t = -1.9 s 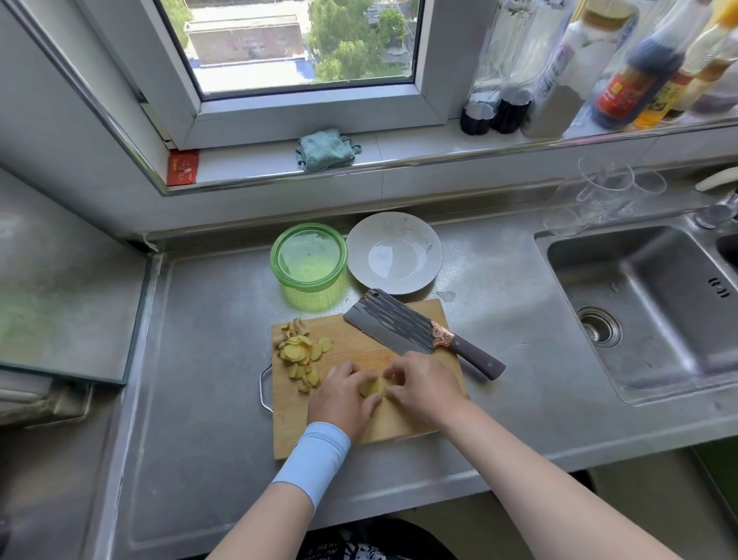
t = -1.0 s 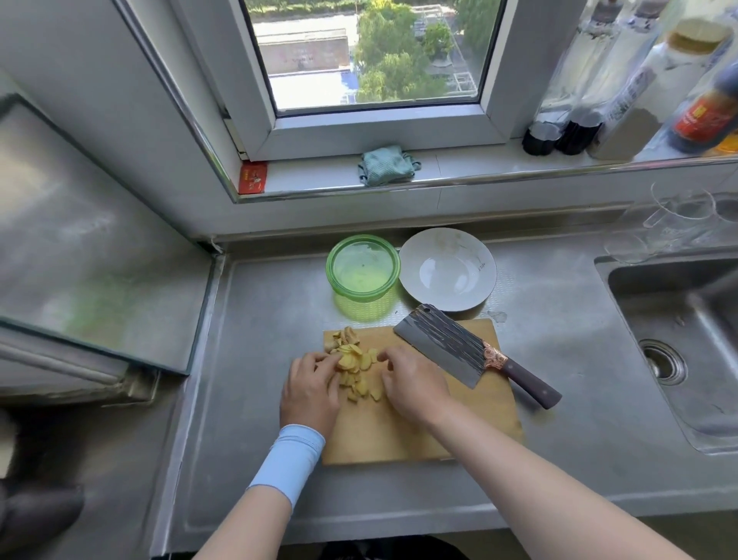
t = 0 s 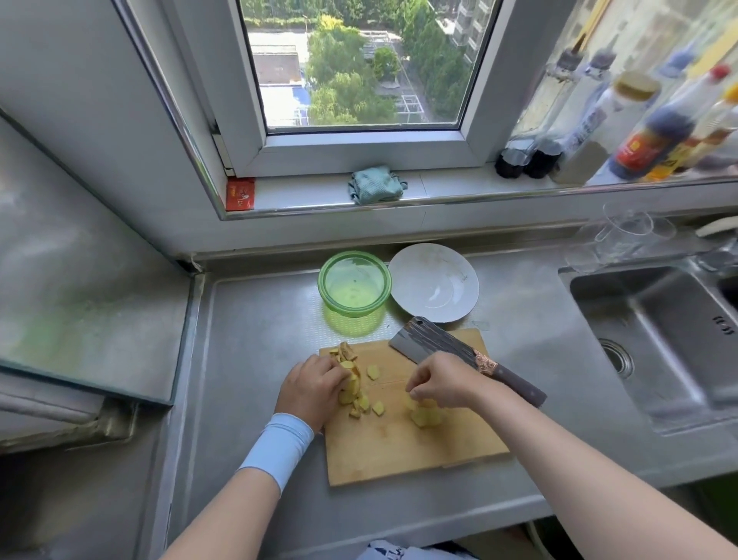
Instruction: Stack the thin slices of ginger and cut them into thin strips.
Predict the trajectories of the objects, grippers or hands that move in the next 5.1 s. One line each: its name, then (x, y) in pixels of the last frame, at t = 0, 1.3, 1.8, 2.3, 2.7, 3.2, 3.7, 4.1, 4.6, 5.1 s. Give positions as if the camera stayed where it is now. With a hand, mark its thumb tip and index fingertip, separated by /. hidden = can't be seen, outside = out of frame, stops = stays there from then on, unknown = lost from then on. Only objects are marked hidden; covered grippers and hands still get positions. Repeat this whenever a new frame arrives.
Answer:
stacked row of ginger slices: (424, 413) (427, 422) (422, 418) (418, 420) (417, 420) (412, 418) (407, 416) (403, 415) (403, 415) (401, 424)
left hand: (342, 374)/(342, 379) (392, 400)/(389, 393) (380, 405)/(380, 405) (380, 411)/(378, 408) (382, 423)/(386, 404) (372, 404)/(370, 397) (356, 422)/(350, 392) (333, 387)/(333, 373) (348, 372)/(347, 356) (393, 421)/(394, 416)
right hand: (413, 396)/(409, 395) (391, 389)/(391, 378) (410, 405)/(409, 407) (403, 400)/(402, 395) (406, 410)/(406, 410) (402, 407)/(399, 403) (371, 393)/(369, 385) (350, 368)/(355, 357) (370, 359)/(368, 358) (401, 416)/(406, 421)

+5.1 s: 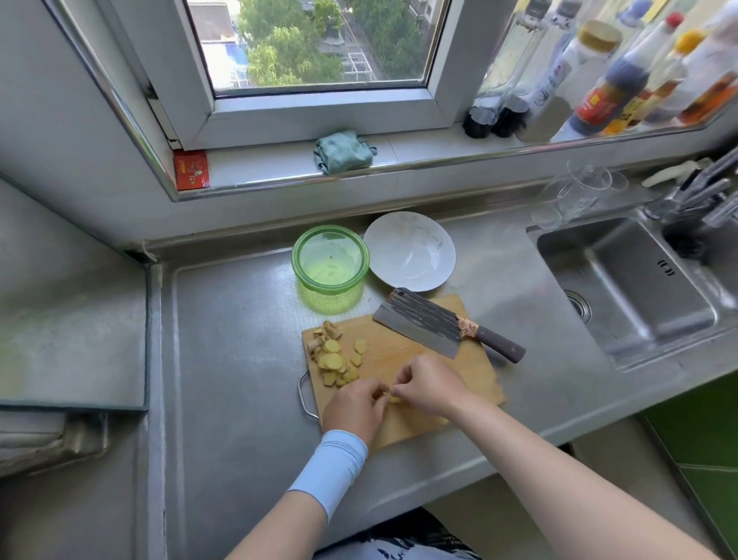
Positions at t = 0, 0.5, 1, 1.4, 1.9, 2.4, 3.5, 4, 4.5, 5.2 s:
cleaver with dark handle: (439, 324) (439, 324) (440, 326) (440, 325) (440, 325) (440, 325) (452, 333) (461, 315) (441, 369) (438, 376)
stacked row of ginger slices: (395, 397) (411, 388) (425, 385) (431, 384) (430, 382) (406, 391) (418, 391) (418, 391) (427, 386) (428, 385)
left hand: (386, 394)/(386, 389) (404, 399)/(392, 381) (421, 394)/(412, 369) (427, 399)/(418, 378) (427, 397)/(419, 381) (397, 410)/(402, 383) (416, 332)/(434, 299) (417, 309)/(431, 295) (409, 391)/(421, 391) (409, 386)/(416, 393)
right hand: (394, 389)/(398, 393) (438, 374)/(427, 364) (473, 352)/(464, 335) (444, 378)/(434, 370) (440, 380)/(428, 371) (420, 393)/(399, 374) (489, 344)/(488, 333) (494, 327)/(495, 329) (463, 391)/(459, 371) (461, 398)/(455, 375)

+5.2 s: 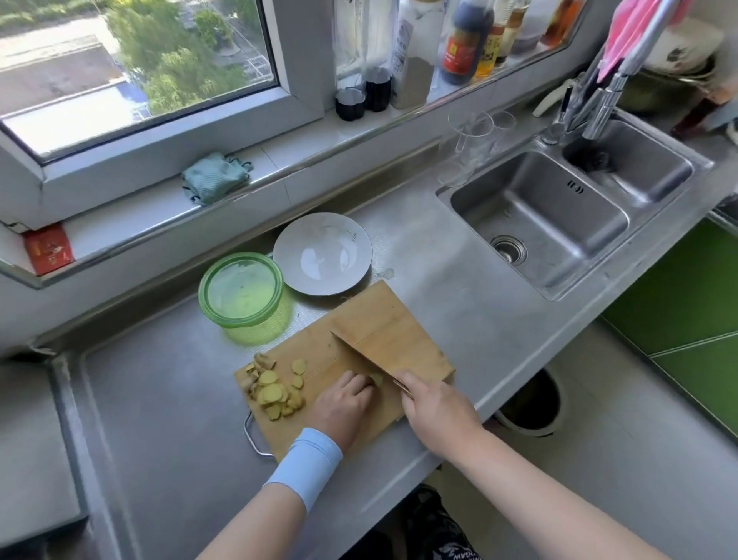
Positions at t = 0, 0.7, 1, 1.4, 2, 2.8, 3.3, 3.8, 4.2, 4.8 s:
cleaver with dark handle: (379, 369) (388, 379) (389, 375) (378, 379) (385, 385) (379, 380) (371, 373) stops
right hand: (402, 386)/(392, 364) (414, 421)/(408, 390) (414, 393)/(405, 374) (410, 421)/(401, 392) (420, 417)/(408, 389) (413, 409)/(402, 394) (401, 397)/(400, 395) (401, 401)/(400, 399) (394, 396)/(395, 393) (399, 398)/(397, 391)

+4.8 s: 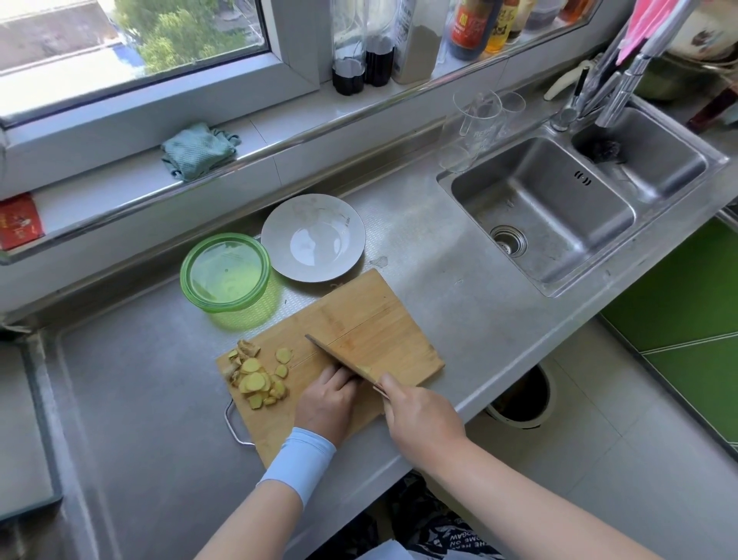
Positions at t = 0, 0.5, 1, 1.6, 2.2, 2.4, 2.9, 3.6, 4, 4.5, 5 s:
right hand: (384, 394)/(382, 386) (389, 399)/(390, 395) (391, 401)/(391, 396) (387, 399)/(391, 400) (384, 396)/(389, 398) (384, 396)/(391, 398) (384, 396)/(387, 396) (389, 403)/(391, 403) (387, 402)/(385, 397) stops

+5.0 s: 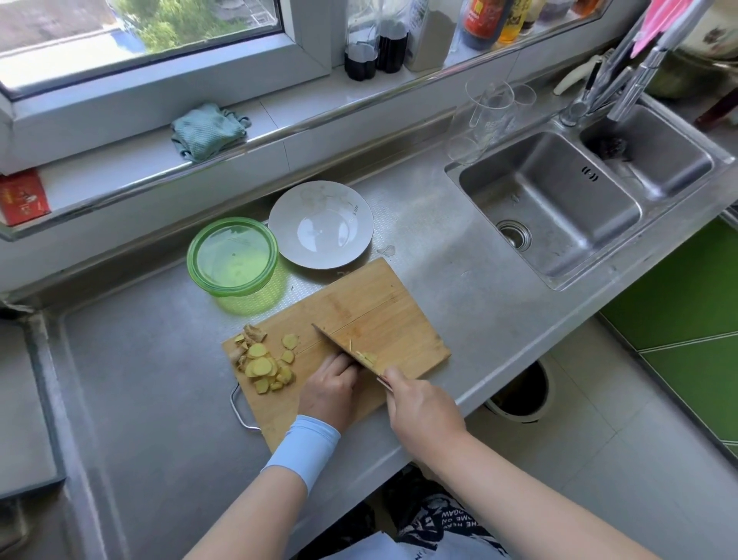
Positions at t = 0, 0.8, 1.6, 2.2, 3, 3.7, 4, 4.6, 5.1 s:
cleaver with dark handle: (356, 359) (359, 362) (360, 364) (359, 364) (360, 365) (369, 373) (368, 373) (356, 363) (366, 373)
right hand: (385, 387)/(388, 384) (395, 393)/(393, 387) (403, 399)/(393, 383) (396, 394)/(392, 386) (395, 394)/(391, 380) (403, 403)/(401, 398) (402, 401)/(397, 388) (390, 391)/(388, 387) (405, 402)/(399, 392)

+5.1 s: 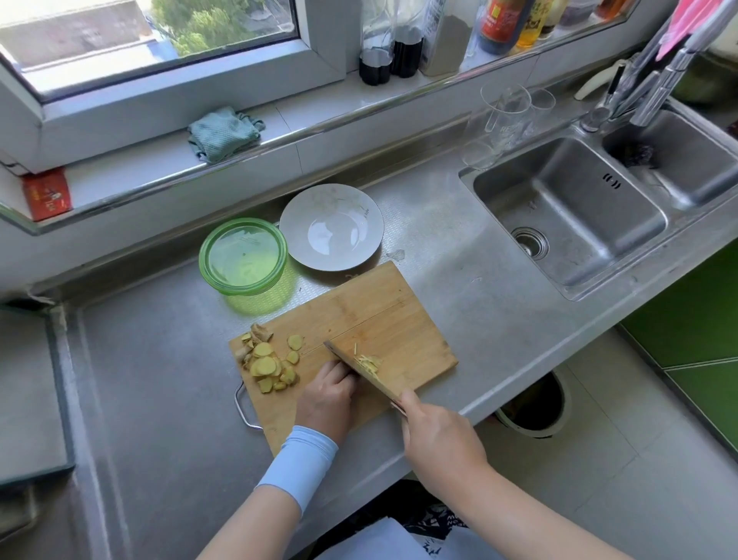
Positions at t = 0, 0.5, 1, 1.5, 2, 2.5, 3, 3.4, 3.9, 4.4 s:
cleaver with dark handle: (369, 378) (366, 375) (359, 371) (354, 367) (354, 366) (365, 378) (371, 381) (356, 365) stops
right hand: (407, 409)/(402, 398) (401, 409)/(397, 399) (395, 404)/(393, 395) (387, 397)/(388, 391) (386, 395)/(386, 388) (399, 409)/(396, 391) (403, 412)/(400, 398) (386, 394)/(388, 393) (386, 393)/(388, 391) (391, 404)/(383, 371)

